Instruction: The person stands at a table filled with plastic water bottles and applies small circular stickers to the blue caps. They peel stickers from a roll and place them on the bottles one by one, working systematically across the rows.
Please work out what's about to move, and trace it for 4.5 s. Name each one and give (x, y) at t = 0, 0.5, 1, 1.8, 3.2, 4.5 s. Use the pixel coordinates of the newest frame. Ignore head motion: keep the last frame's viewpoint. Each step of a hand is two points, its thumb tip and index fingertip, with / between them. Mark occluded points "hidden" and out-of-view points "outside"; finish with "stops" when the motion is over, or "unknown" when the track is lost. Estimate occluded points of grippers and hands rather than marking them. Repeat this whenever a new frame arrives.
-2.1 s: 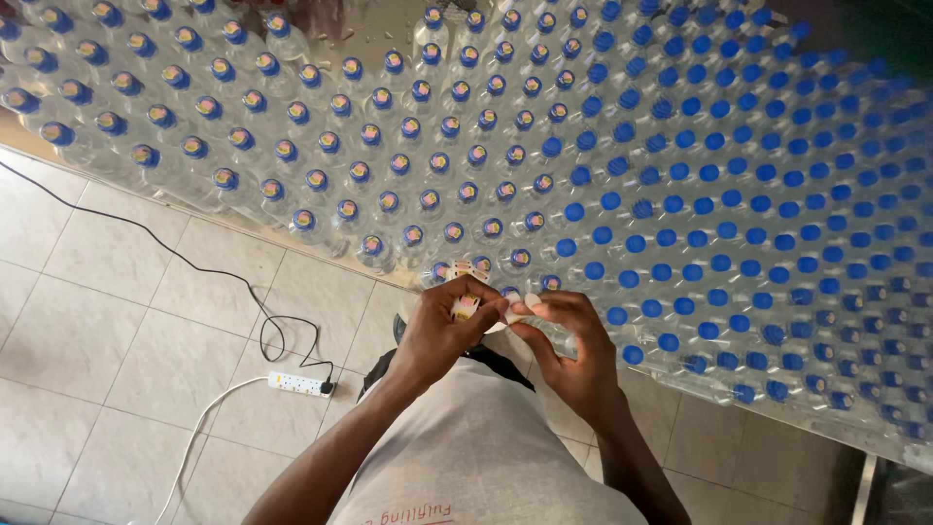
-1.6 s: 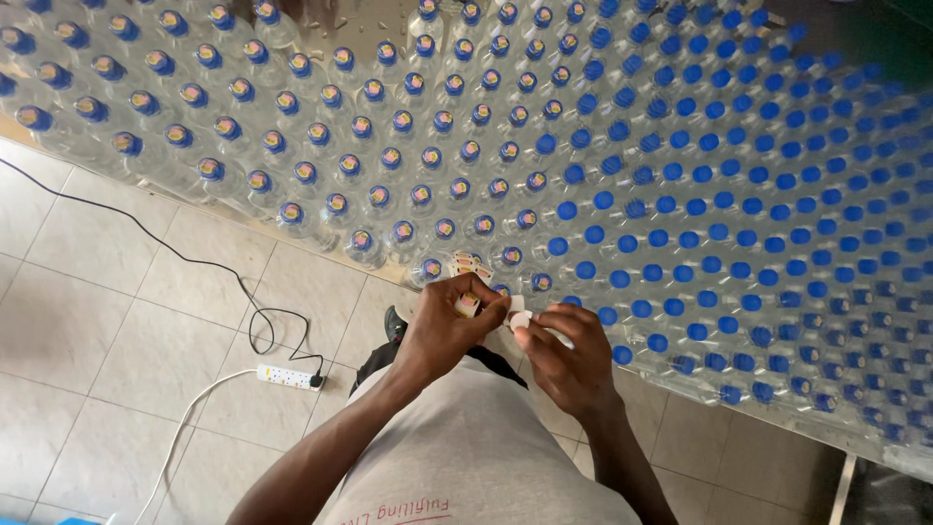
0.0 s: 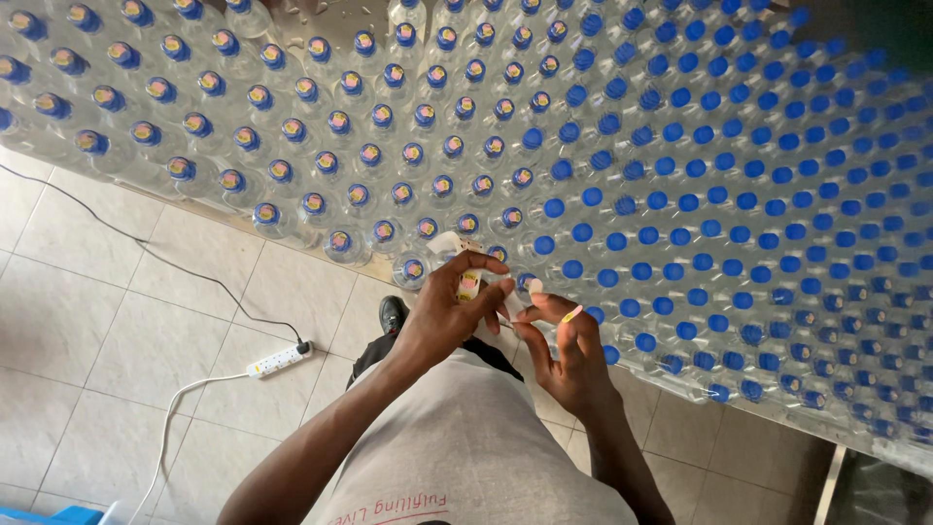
strip of round stickers: (471, 284) (482, 278) (477, 286) (474, 286) (435, 307) (441, 294)
small round sticker: (573, 314) (535, 342) (627, 308) (554, 325) (619, 115) (605, 110)
left hand: (505, 287)/(507, 275) (509, 304)/(517, 292) (518, 302)/(517, 279) (514, 299)/(519, 276) (475, 330)/(480, 318) (482, 313)/(486, 300)
right hand: (525, 330)/(561, 326) (526, 337)/(523, 339) (548, 342)/(609, 290) (519, 338)/(538, 329) (575, 170)/(617, 116) (569, 165)/(602, 111)

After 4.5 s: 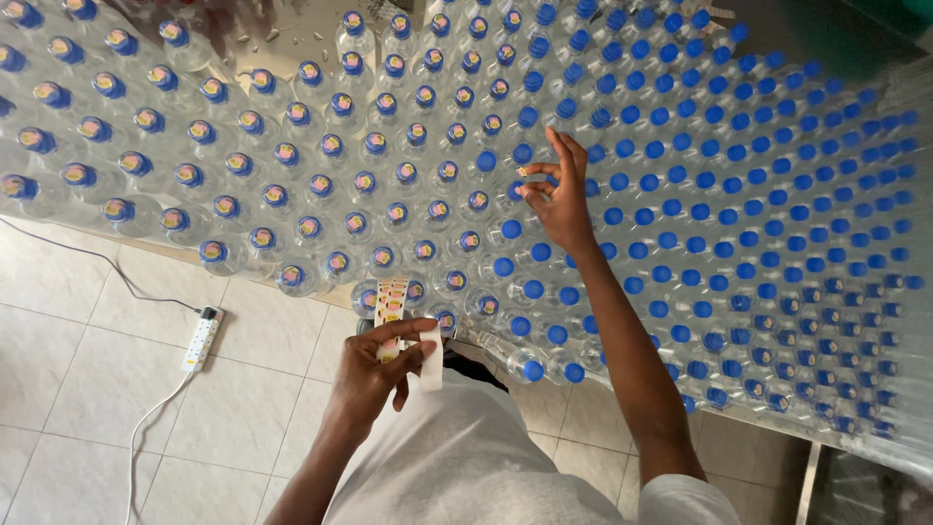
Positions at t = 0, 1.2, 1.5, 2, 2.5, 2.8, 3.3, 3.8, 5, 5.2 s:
strip of round stickers: (389, 327) (382, 326) (383, 324) (379, 324) (379, 319) (374, 319) (374, 320) (373, 318) (360, 327) (361, 328)
small round sticker: (551, 131) (546, 129) (567, 104) (560, 99) (543, 94) (532, 101) (533, 97) (562, 84) (515, 113) (515, 113)
left hand: (431, 345)/(438, 329) (424, 342)/(431, 325) (423, 342)/(429, 326) (420, 340)/(425, 326) (420, 336)/(426, 320) (416, 335)/(422, 322) (416, 335)/(422, 319) (412, 338)/(414, 319) (399, 345)/(401, 324) (399, 345)/(401, 324)
right hand: (521, 185)/(548, 133) (525, 183)/(543, 128) (537, 149)/(566, 101) (533, 147)/(561, 96) (531, 147)/(541, 99) (528, 151)/(530, 102) (530, 145)/(530, 96) (544, 141)/(560, 84) (498, 157)/(510, 110) (500, 157)/(512, 111)

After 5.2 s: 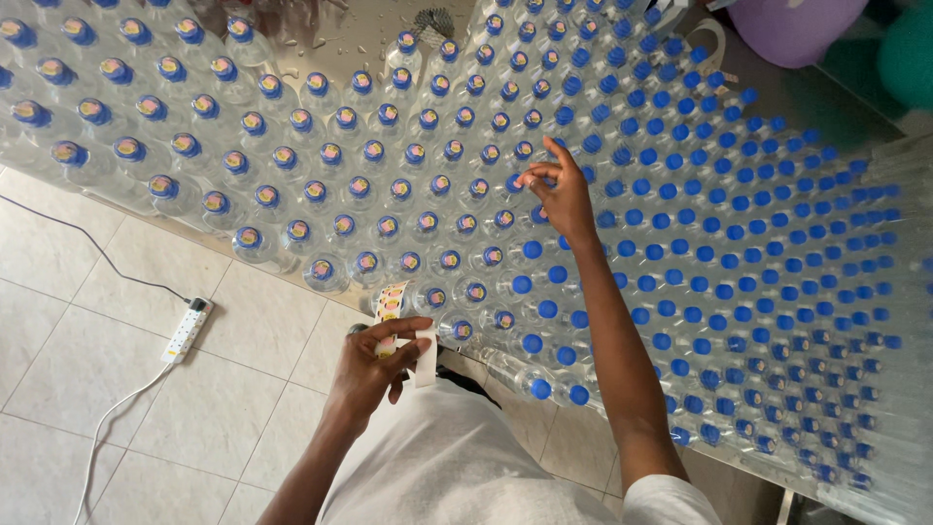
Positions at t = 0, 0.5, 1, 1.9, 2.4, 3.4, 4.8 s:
strip of round stickers: (388, 325) (390, 324) (387, 322) (386, 317) (386, 312) (380, 310) (439, 383)
small round sticker: (548, 141) (523, 146) (523, 148) hidden hidden hidden hidden
left hand: (424, 345)/(426, 327) (427, 345)/(428, 327) (424, 343)/(425, 323) (422, 338)/(427, 324) (424, 335)/(428, 320) (409, 314)/(409, 292) (473, 400)/(479, 386)
right hand: (529, 180)/(544, 139) (518, 184)/(519, 145) (531, 157)/(534, 135) (566, 139)/(560, 142) (557, 146)/(559, 141) (493, 251)/(487, 234) (578, 302)/(573, 289)

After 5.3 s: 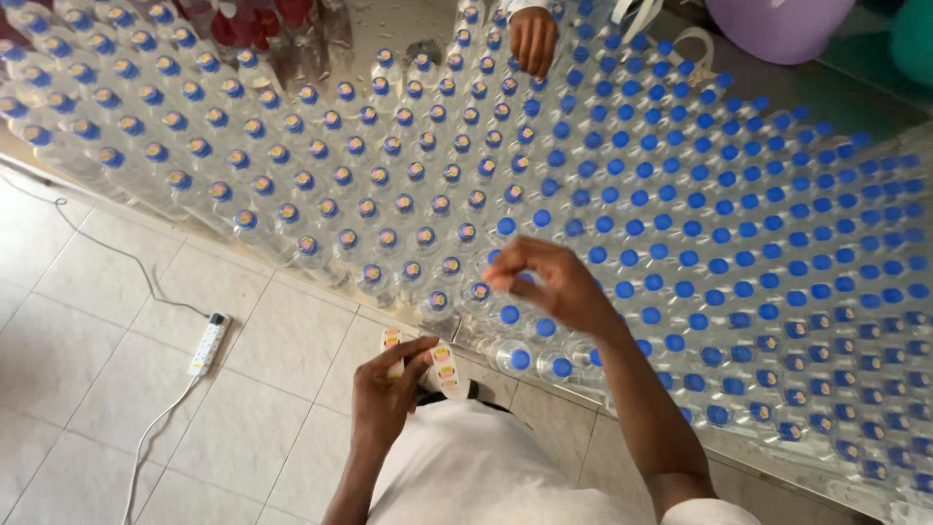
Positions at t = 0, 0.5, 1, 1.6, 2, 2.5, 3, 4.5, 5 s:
strip of round stickers: (415, 359) (391, 313) (398, 304) (447, 296) (468, 305) (473, 303) (462, 303) (470, 301) (470, 301)
left hand: (431, 353)/(436, 344) (425, 325)/(430, 308) (437, 324)/(444, 317) (478, 312)/(483, 296) (493, 323)/(507, 302) (512, 325)/(514, 311) (498, 331)/(505, 325) (496, 325)/(500, 310) (508, 321)/(504, 314)
right hand: (492, 283)/(489, 284) (428, 333)/(429, 318) (437, 321)/(436, 314) (496, 332)/(492, 330) (503, 336)/(518, 311) (515, 333)/(538, 297) (509, 337)/(524, 298) (515, 331)/(565, 298) (512, 332)/(558, 289)

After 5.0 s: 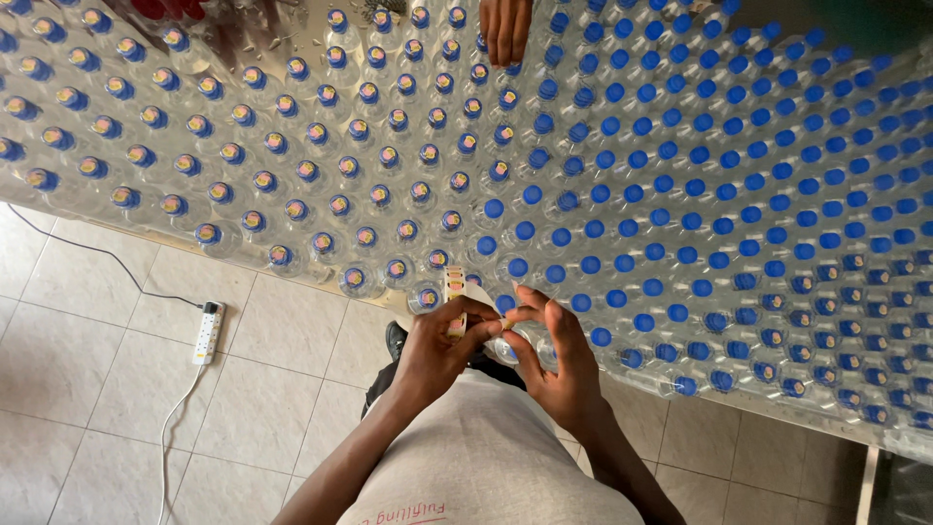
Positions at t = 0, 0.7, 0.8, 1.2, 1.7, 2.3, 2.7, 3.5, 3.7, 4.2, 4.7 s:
left hand: (501, 322)/(497, 314) (488, 315)/(489, 310) (484, 309)/(487, 305) (479, 326)/(494, 288) (504, 323)/(510, 310) (505, 326)/(512, 315) (503, 336)/(509, 326) (499, 328)/(508, 318) (500, 324)/(509, 315) (502, 322)/(510, 314) (484, 325)/(488, 325)
right hand: (506, 336)/(550, 301) (519, 345)/(568, 292) (518, 352)/(565, 309) (507, 337)/(529, 324) (518, 343)/(558, 328) (521, 335)/(550, 322) (513, 341)/(552, 310) (511, 341)/(547, 300) (515, 331)/(547, 290) (515, 326)/(537, 288) (566, 182)/(603, 128)

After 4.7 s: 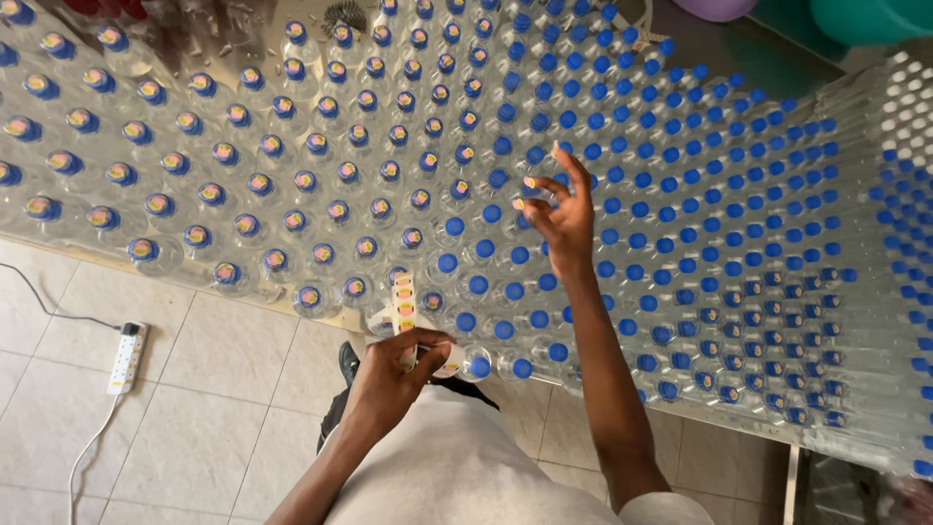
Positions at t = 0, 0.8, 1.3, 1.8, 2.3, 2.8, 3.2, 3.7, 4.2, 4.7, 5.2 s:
strip of round stickers: (411, 330) (385, 329) (386, 326) (381, 327) (378, 328) (369, 333) (371, 330) (373, 329) (370, 331) stops
left hand: (447, 347)/(452, 346) (426, 344)/(432, 346) (429, 344)/(433, 348) (424, 344)/(430, 346) (420, 345)/(425, 348) (409, 347)/(416, 348) (412, 345)/(418, 348) (413, 345)/(420, 346) (410, 347)/(416, 349) stops
right hand: (526, 205)/(560, 155) (505, 168)/(518, 124) (507, 169)/(508, 122) (505, 168)/(496, 123) (508, 161)/(532, 105) (515, 135)/(534, 90) (509, 138)/(527, 93) (512, 141)/(518, 94) (507, 141)/(506, 94) (509, 143)/(512, 87) (518, 108)/(535, 76)

